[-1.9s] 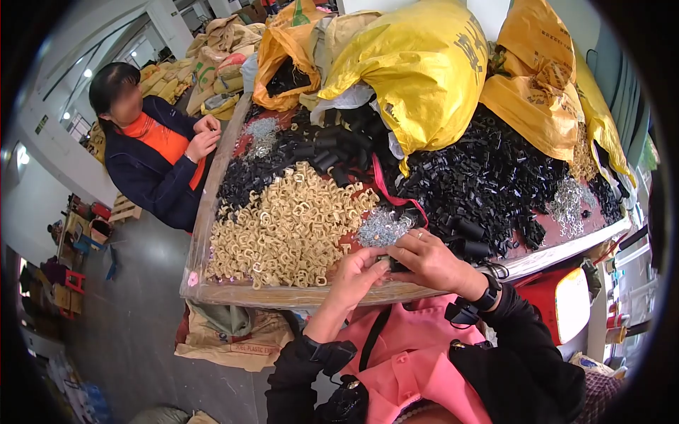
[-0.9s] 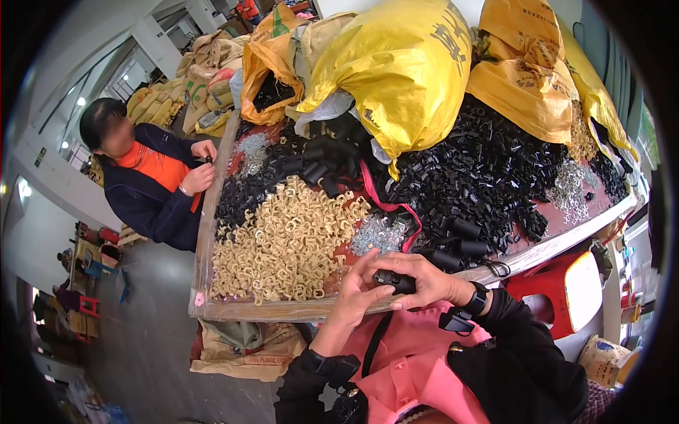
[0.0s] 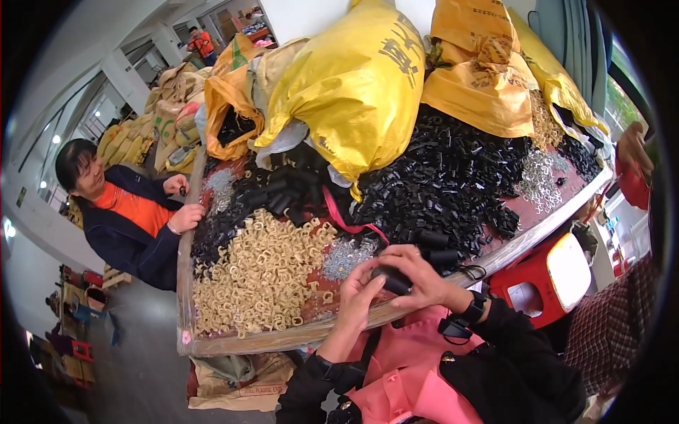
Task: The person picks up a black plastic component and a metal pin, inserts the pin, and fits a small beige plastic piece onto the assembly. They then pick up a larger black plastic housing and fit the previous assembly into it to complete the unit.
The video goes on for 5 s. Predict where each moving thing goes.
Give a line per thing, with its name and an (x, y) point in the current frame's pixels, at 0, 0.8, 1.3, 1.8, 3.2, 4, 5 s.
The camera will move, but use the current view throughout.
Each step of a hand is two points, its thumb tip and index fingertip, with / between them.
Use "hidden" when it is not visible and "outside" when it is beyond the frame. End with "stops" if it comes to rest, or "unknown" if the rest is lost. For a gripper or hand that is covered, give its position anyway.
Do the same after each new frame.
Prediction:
black cylindrical housing: (394, 280) (412, 261) hidden hidden hidden hidden hidden
small black plastic component: hidden hidden hidden hidden (318, 301) (345, 295) (342, 296)
left hand: (379, 278)/(373, 260) (368, 289)/(363, 271) (415, 224)/(413, 209) (391, 243)/(397, 236) (329, 295)/(326, 292) (353, 294)/(344, 288) (352, 290)/(348, 286)
right hand: (391, 301)/(386, 261) (419, 271)/(419, 237) (438, 172)/(442, 162) (400, 256)/(398, 258) (357, 296)/(354, 292) (362, 289)/(358, 283) (358, 283)/(357, 289)

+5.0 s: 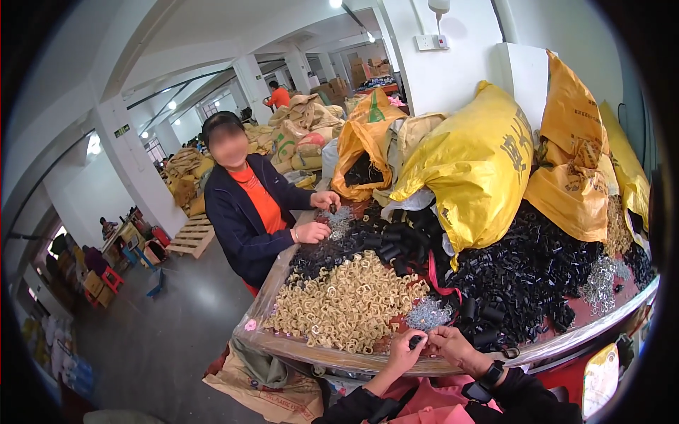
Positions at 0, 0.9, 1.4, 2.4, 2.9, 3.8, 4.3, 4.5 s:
small black plastic component: (415, 341) (427, 336) (443, 342) (440, 342) (435, 329) (449, 336) (455, 334) (456, 328)
left hand: (425, 339)/(423, 334) (428, 338)/(435, 328) (439, 339)/(445, 332) (434, 347)/(440, 342) (431, 335)/(431, 332) (446, 342)/(447, 338) (453, 341)/(453, 337) (455, 337)/(456, 334)
right hand: (431, 336)/(428, 340) (439, 344)/(441, 342) (450, 347)/(451, 344) (447, 346)/(450, 342) (471, 326)/(476, 321) (474, 332)/(479, 329) (472, 333)/(472, 330) (473, 334)/(472, 331)

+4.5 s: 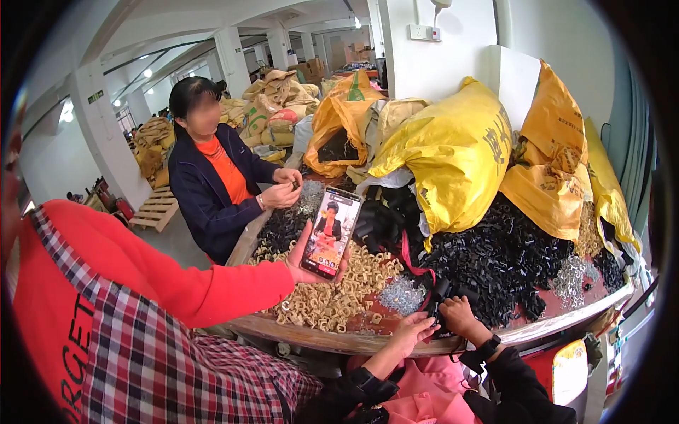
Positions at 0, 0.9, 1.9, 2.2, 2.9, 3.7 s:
small black plastic component: (431, 308) (428, 314) (404, 303) (401, 301) (399, 309) (394, 302)
left hand: (431, 317)/(431, 315) (420, 320)/(422, 318) (397, 309)/(398, 306) (396, 307)/(398, 303) (394, 314)/(397, 310) (388, 306)/(389, 302)
right hand: (445, 316)/(445, 313) (452, 306)/(453, 303) (462, 288)/(464, 283) (425, 299)/(428, 299) (418, 299)/(419, 297) (414, 309)/(416, 301)

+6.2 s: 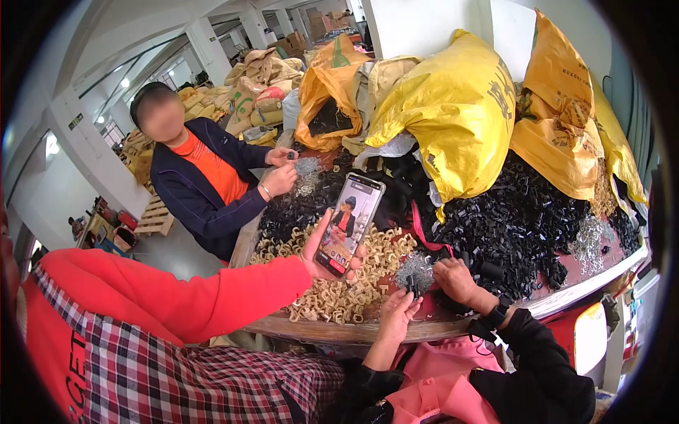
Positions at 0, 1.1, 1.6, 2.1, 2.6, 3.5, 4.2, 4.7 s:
small black plastic component: hidden (410, 295) (412, 289) (420, 294) (416, 288) (407, 277) (405, 272) (410, 282)
right hand: (436, 273)/(439, 270) (425, 289)/(427, 289) (424, 287)/(425, 291) (430, 300)/(431, 298) (424, 300)/(428, 295) (438, 289)/(443, 281) (436, 296)/(434, 288) (440, 295)/(437, 289)

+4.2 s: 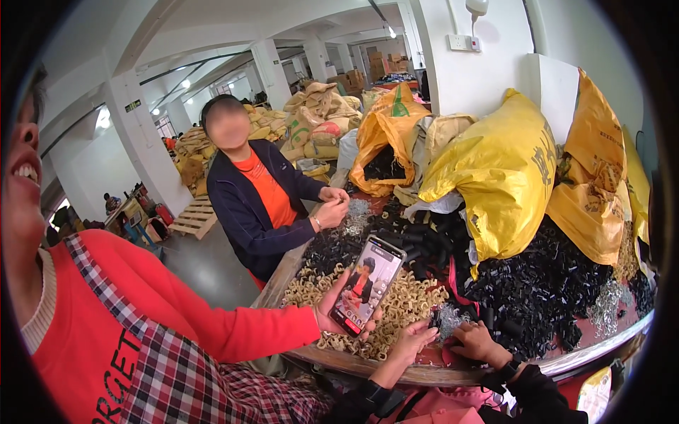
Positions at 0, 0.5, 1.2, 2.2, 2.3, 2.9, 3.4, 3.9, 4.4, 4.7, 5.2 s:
small black plastic component: (434, 320) (437, 329) (430, 334) (412, 329) (415, 330) (433, 334) (434, 333) (439, 338) (439, 338) (444, 339) (442, 327)
pink-red ribbon: (458, 298) (458, 298) (458, 298) (452, 278) (452, 279) (461, 297) stops
left hand: (434, 329)/(436, 321) (438, 340)/(436, 328) (430, 343)/(429, 331) (413, 338)/(413, 329) (415, 338)/(415, 330) (427, 342)/(433, 332) (426, 338)/(433, 333) (431, 344)/(440, 337) (434, 348)/(439, 339) (434, 348)/(440, 341) (437, 338)/(441, 331)
right hand: (458, 346)/(457, 338) (461, 346)/(459, 340) (456, 343)/(460, 339) (445, 305)/(444, 295) (447, 307)/(448, 297) (443, 334)/(439, 339) (444, 342)/(441, 331) (450, 344)/(450, 333) (456, 335)/(452, 335) (451, 341)/(447, 344) (450, 322)/(449, 317)

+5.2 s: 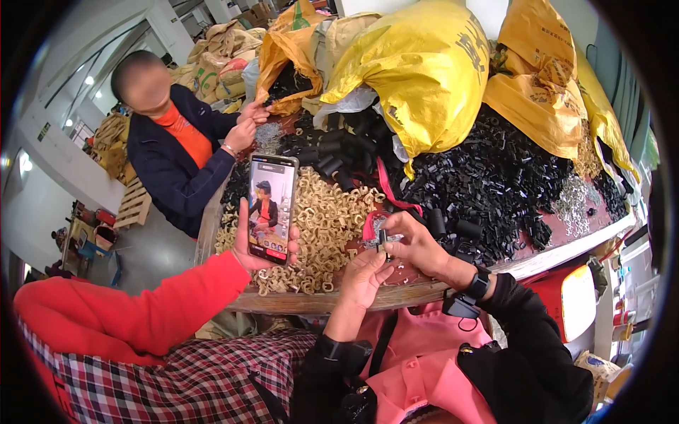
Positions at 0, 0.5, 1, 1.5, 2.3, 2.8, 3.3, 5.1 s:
small black plastic component: (381, 243) (401, 258) (369, 233) (373, 237) (391, 240) (385, 244) (396, 247) (435, 288)
small beige plastic piece: (383, 249) (377, 244) (371, 240) (375, 245) (392, 247) (387, 253) (398, 255) hidden
left hand: (379, 256)/(382, 247) (397, 273)/(403, 250) (365, 243)/(370, 237) (370, 248)/(375, 240) (386, 251)/(390, 244) (380, 256)/(383, 248) (389, 258)/(393, 255) (434, 294)/(438, 279)
right hand: (388, 236)/(386, 229) (429, 171)/(420, 176) (454, 219)/(456, 211) (451, 212)/(450, 206) (410, 242)/(403, 238) (395, 256)/(391, 249) (400, 266)/(400, 249) (440, 297)/(446, 290)

